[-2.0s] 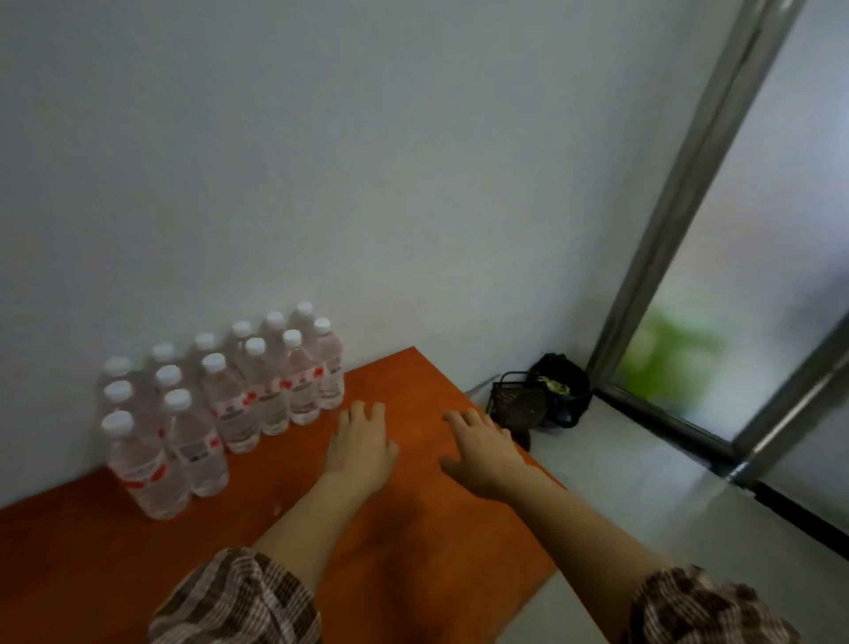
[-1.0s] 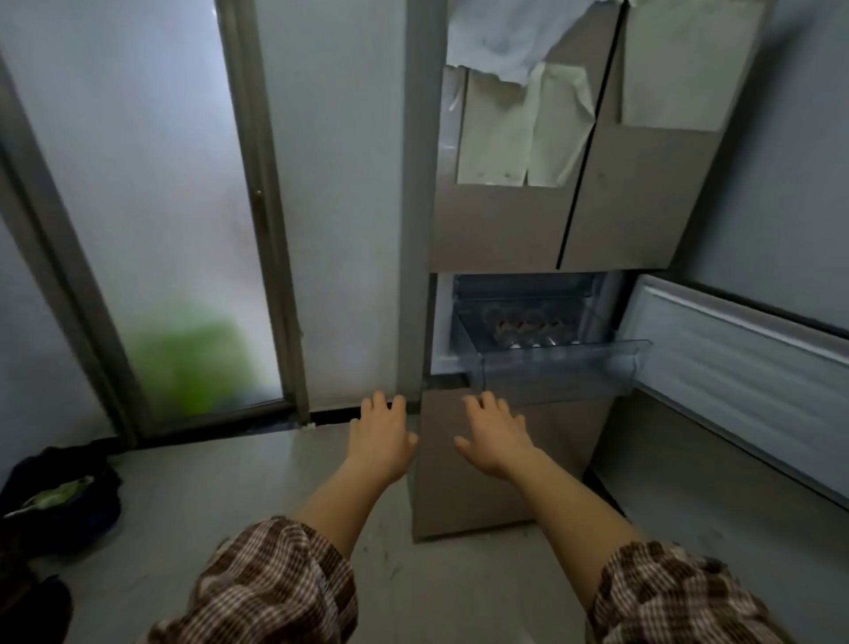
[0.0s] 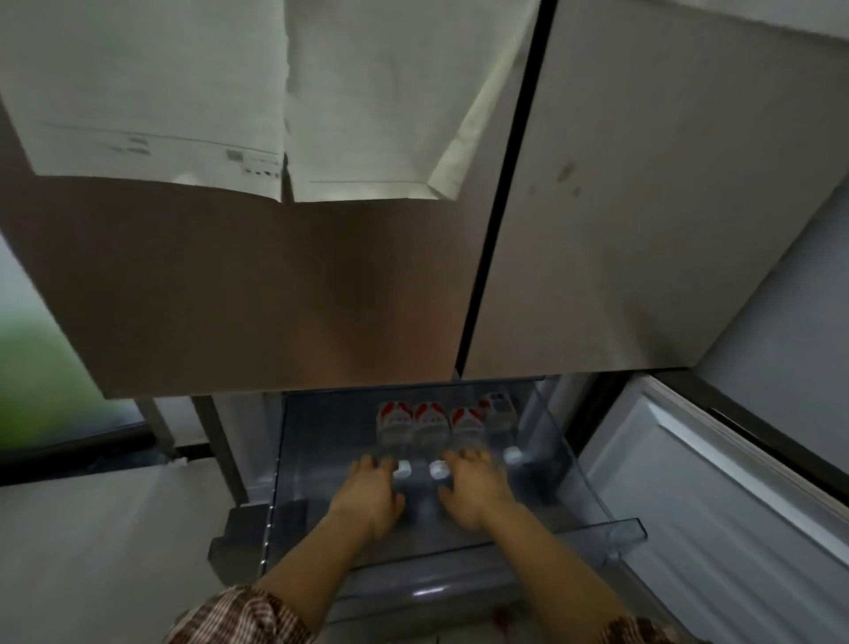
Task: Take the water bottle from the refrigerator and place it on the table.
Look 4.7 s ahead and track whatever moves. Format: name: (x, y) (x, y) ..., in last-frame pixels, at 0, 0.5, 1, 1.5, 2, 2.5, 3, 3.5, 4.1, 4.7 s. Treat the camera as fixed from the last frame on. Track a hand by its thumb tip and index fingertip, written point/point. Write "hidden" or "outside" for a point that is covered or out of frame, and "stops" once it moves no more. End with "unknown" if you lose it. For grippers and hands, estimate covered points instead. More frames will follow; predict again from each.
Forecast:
clear water bottle with red label: (395, 429) (395, 431) (388, 426) (361, 490) outside hidden hidden hidden hidden hidden
clear water bottle with red label: (431, 429) (432, 429) (436, 440) (429, 472) outside hidden hidden hidden hidden hidden
left hand: (400, 491)/(394, 459) (412, 481)/(417, 457) (402, 466)/(396, 440) (352, 452)/(334, 443) outside unknown
right hand: (440, 484)/(442, 454) (442, 478)/(426, 453) (443, 484)/(428, 472) (417, 469)/(392, 451) outside unknown

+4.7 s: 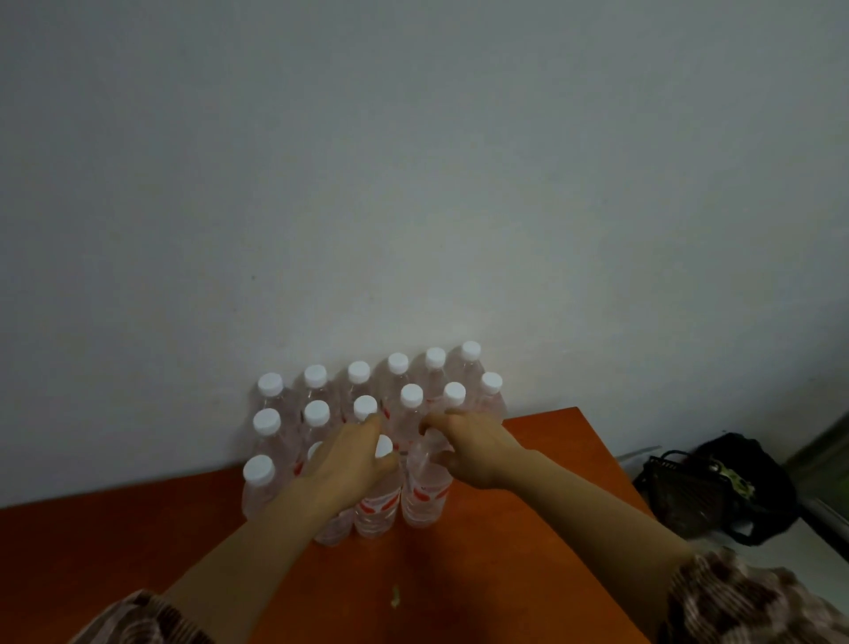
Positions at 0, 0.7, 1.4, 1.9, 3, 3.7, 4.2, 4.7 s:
clear water bottle with red label: (378, 495) (373, 495) (364, 484) stops
clear water bottle with red label: (426, 483) (413, 479) (399, 459) stops
left hand: (393, 447)/(384, 437) (378, 448)/(373, 419) (475, 528)/(474, 504) outside unknown
right hand: (432, 449)/(421, 423) (413, 450)/(405, 416) (515, 547)/(523, 501) outside unknown

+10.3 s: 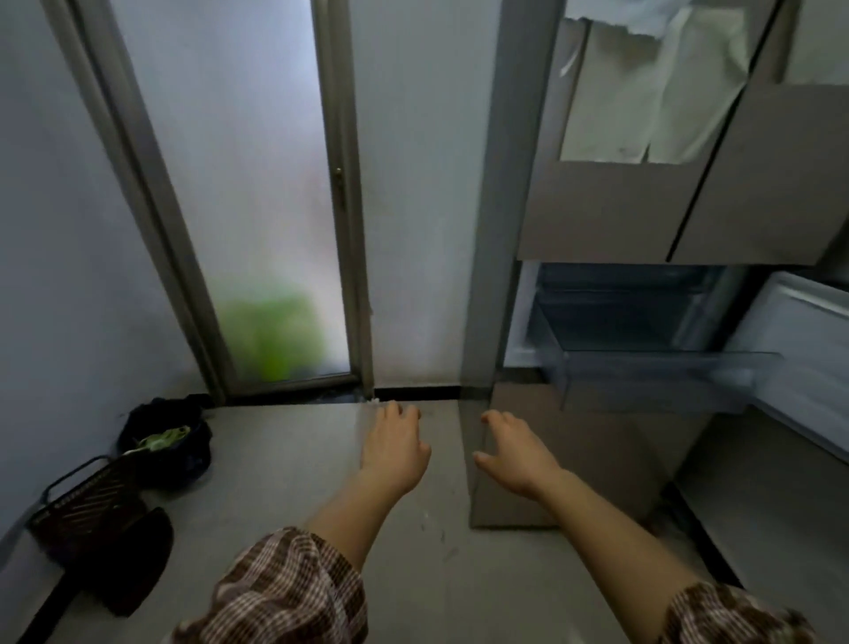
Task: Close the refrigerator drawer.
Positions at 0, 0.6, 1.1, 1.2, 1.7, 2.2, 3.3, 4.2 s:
clear plastic refrigerator drawer: (637, 352) (637, 352) (632, 344) (634, 344) (637, 337) (615, 326) (612, 315) (624, 305)
refrigerator compartment door with white lining: (803, 359) (803, 359) (803, 359) (803, 359) (803, 359) (803, 359) (803, 359) outside
left hand: (422, 434)/(414, 410) (608, 376)/(605, 358) (638, 385)/(630, 363) (634, 379)/(630, 360) (632, 356)/(625, 345) (584, 337)/(592, 312) (602, 331)/(587, 294) outside
right hand: (472, 450)/(482, 414) (664, 392)/(677, 374) (727, 393)/(721, 364) (730, 393)/(720, 362) (716, 362)/(715, 345) (683, 331)/(677, 316) (665, 331)/(662, 295) outside

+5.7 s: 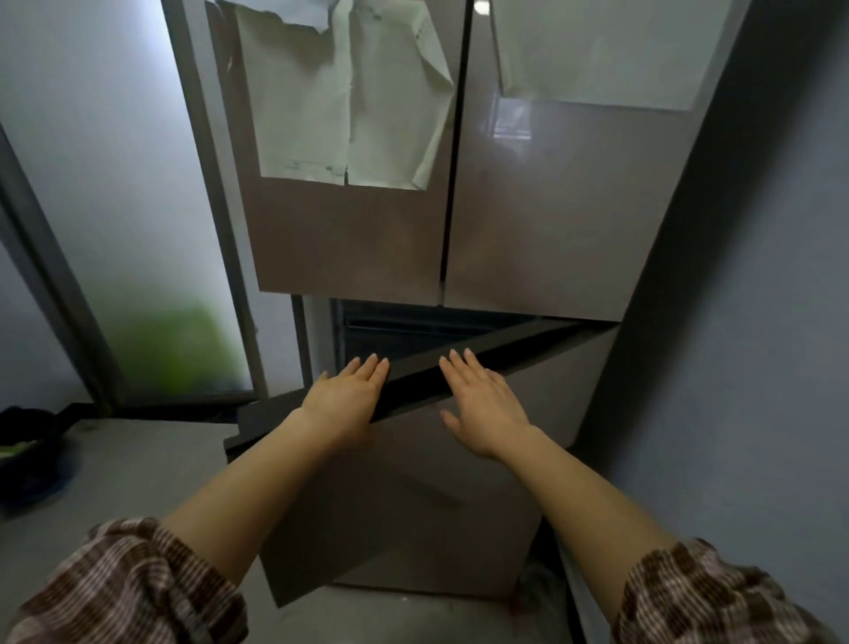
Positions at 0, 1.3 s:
refrigerator compartment door with white lining: (424, 458) (422, 379)
left hand: (374, 430)/(390, 349) (335, 325)/(346, 292)
right hand: (439, 401)/(443, 347) (399, 317)/(406, 291)

